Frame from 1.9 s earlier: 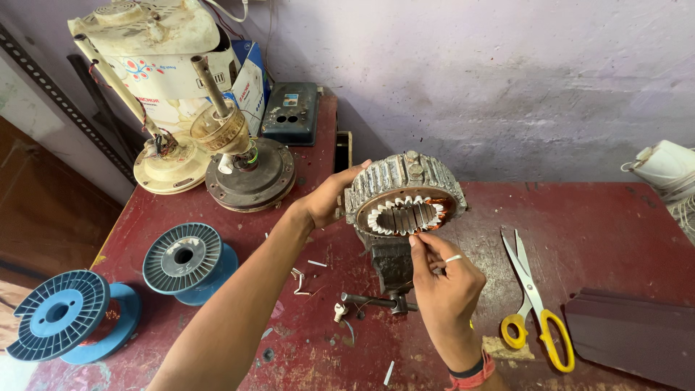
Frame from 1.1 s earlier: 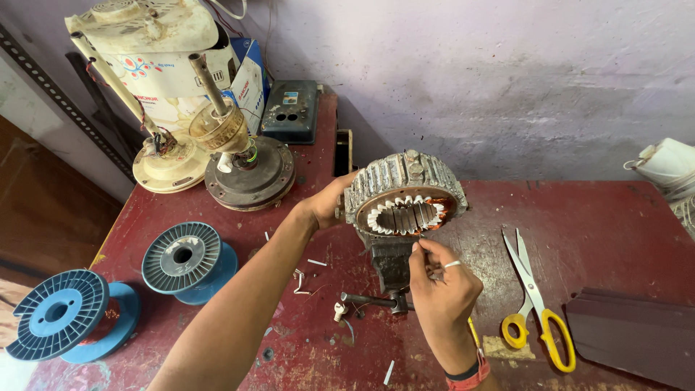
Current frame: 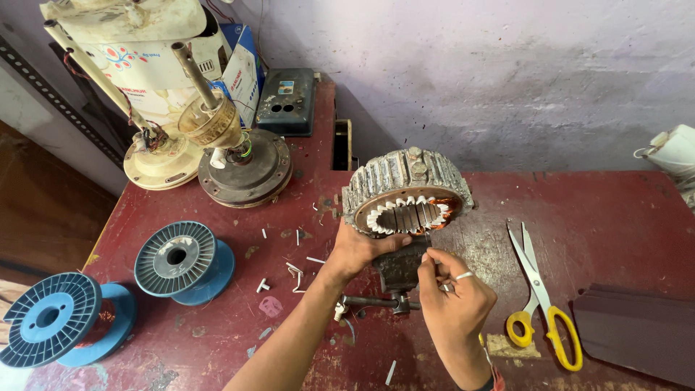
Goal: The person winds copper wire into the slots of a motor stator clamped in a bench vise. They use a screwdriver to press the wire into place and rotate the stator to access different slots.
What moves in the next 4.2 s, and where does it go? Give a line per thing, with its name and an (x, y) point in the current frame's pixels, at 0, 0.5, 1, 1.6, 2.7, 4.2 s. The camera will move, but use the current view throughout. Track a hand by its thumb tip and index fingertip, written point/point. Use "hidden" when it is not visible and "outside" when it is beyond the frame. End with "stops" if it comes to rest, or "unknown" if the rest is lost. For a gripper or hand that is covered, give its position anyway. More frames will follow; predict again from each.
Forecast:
thin copper wire strand: (428, 245) (429, 254) (430, 256) (429, 247) (412, 248) (427, 270)
right hand: (428, 258)/(432, 251) (430, 269)/(433, 261) (429, 276)/(431, 267) (445, 244)/(479, 195) (419, 244)/(411, 214) (436, 327)/(435, 327)

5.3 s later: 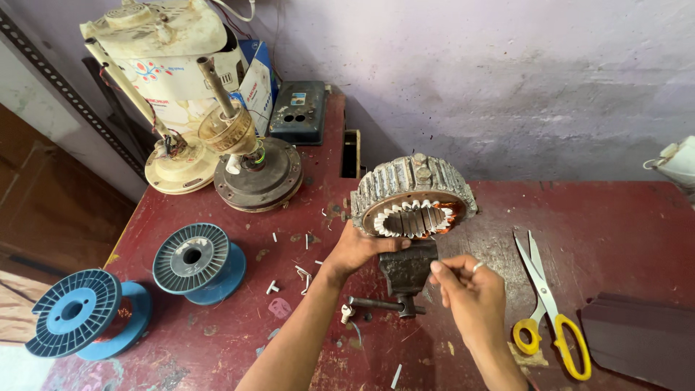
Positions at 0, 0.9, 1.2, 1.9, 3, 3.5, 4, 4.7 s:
thin copper wire strand: (433, 258) (428, 295) (424, 279) (436, 275) (420, 222) (415, 215) (416, 239) (409, 246)
left hand: (405, 245)/(404, 214) (388, 247)/(375, 204) (391, 290)/(403, 270) (422, 279)/(421, 266) (341, 145)/(380, 196) (382, 153)/(399, 180) (380, 155)/(398, 183) (371, 155)/(391, 184)
right hand: (436, 267)/(434, 269) (424, 366)/(430, 371) (417, 373)/(422, 380) (448, 291)/(455, 276) (418, 228)/(424, 226) (416, 221)/(422, 219) (412, 249)/(426, 236) (407, 256)/(408, 249)

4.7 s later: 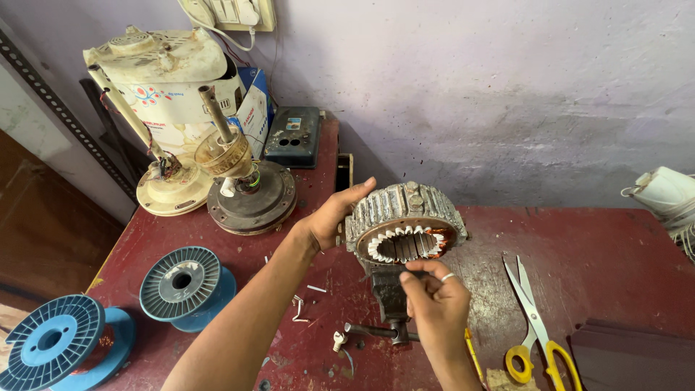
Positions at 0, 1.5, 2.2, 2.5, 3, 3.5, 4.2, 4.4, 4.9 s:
thin copper wire strand: (406, 267) (415, 263) (423, 265) (419, 267) (424, 269) (426, 274) (425, 281) (428, 282) (429, 287)
left hand: (369, 178)/(388, 206) (370, 190)/(385, 206) (371, 193)/(387, 202) (369, 189)/(385, 200) (373, 204)/(388, 208) (364, 199)/(383, 204) (413, 272)/(403, 234) stops
right hand: (404, 277)/(405, 270) (411, 270)/(409, 273) (421, 276)/(420, 278) (417, 276)/(418, 276) (424, 281)/(423, 283) (427, 287)/(426, 293) (429, 295)/(428, 298) (431, 295)/(433, 299) (432, 300)/(435, 303)

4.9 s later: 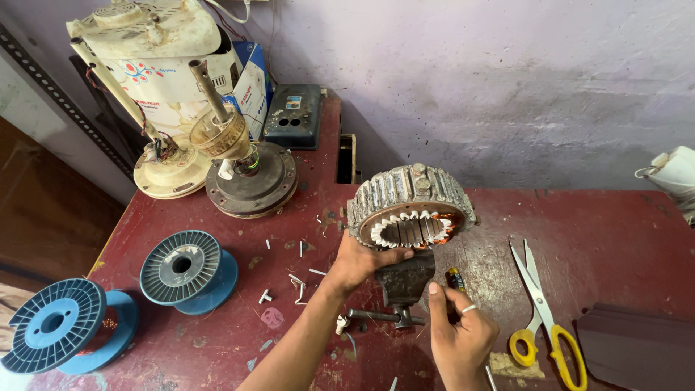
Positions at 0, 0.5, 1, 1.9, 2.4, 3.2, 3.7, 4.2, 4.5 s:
blue wire spool with grey top: (188, 270) (188, 270) (188, 270) (188, 270) (188, 270) (190, 272) (203, 287) (266, 276) (182, 318)
thin copper wire strand: (431, 274) (429, 266) (426, 278) (416, 273) (421, 277) stops
left hand: (412, 256)/(405, 224) (409, 255)/(406, 224) (408, 256)/(404, 221) (405, 257)/(400, 221) (407, 262)/(403, 228) (208, 301)/(186, 258) (220, 291)/(197, 245) (234, 270)/(228, 229) (101, 278)/(150, 237)
right hand: (435, 288)/(437, 291) (429, 276)/(431, 280) (428, 294)/(425, 309) (420, 254)/(415, 224) (425, 255)/(418, 223) (440, 366)/(437, 347) outside/(351, 375) (331, 353)/(331, 339) (504, 335)/(490, 337)

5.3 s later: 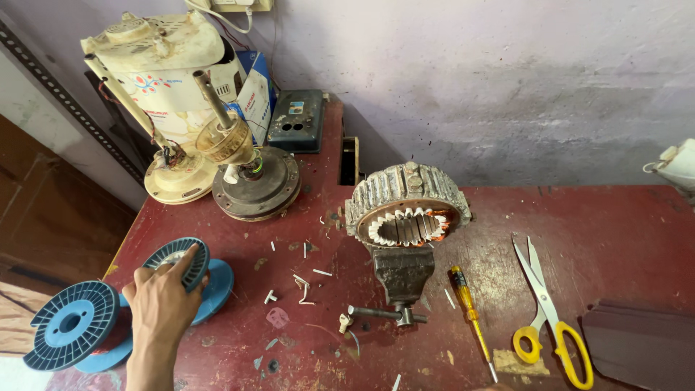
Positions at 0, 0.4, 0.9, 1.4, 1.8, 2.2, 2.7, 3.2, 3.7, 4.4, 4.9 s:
thin copper wire strand: (420, 285) (420, 285) (426, 306) (425, 304) (416, 278) (416, 278) (415, 318) (418, 244) (428, 262) (431, 261) (430, 270)
left hand: (208, 279)/(195, 246) (244, 280)/(217, 252) (369, 371)/(363, 333) (279, 353)/(275, 308) (176, 366)/(186, 349) (191, 374)/(183, 340) (407, 317)/(400, 279) (401, 248)/(352, 189) (412, 251)/(404, 220) (412, 255)/(408, 225) (410, 254)/(402, 219)
right hand: outside/(432, 389) (440, 385)/(436, 360) (428, 328)/(436, 307) (426, 328)/(434, 314) (442, 336)/(441, 326) (424, 348)/(428, 331) (421, 338)/(435, 337) (427, 255)/(433, 245) (433, 284)/(430, 282) (450, 282)/(448, 273) (449, 363)/(445, 359)

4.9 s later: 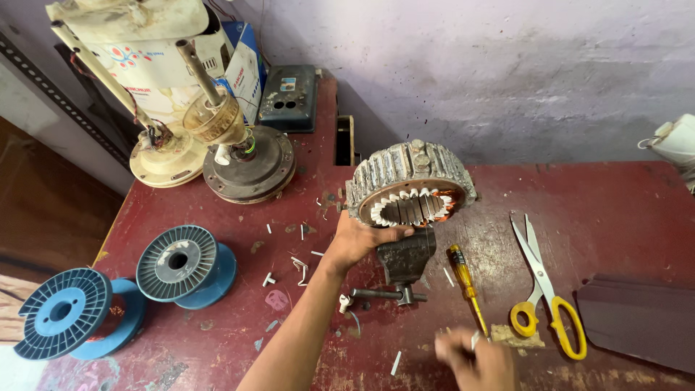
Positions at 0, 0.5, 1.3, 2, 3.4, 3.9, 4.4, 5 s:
motor stator: (410, 186) (410, 186) (404, 164) (405, 153) stops
dark metal bench vise: (405, 258) (405, 258) (398, 220) (409, 229) stops
thin copper wire strand: (428, 250) (415, 260) (416, 228) (417, 199) (393, 192) (392, 201) (399, 206) (408, 198)
left hand: (409, 234)/(401, 198) (415, 245)/(397, 195) (406, 235)/(387, 170) (402, 194)/(388, 163) (386, 187)/(341, 163) (403, 216)/(389, 202) (420, 221)/(400, 215) (421, 210)/(409, 214)
right hand: (445, 340)/(441, 336) (457, 297)/(472, 267) (379, 256)/(391, 240) (424, 204)/(429, 202) (502, 156)/(469, 127) (490, 124)/(420, 123) (480, 151)/(435, 137) (411, 187)/(408, 163)

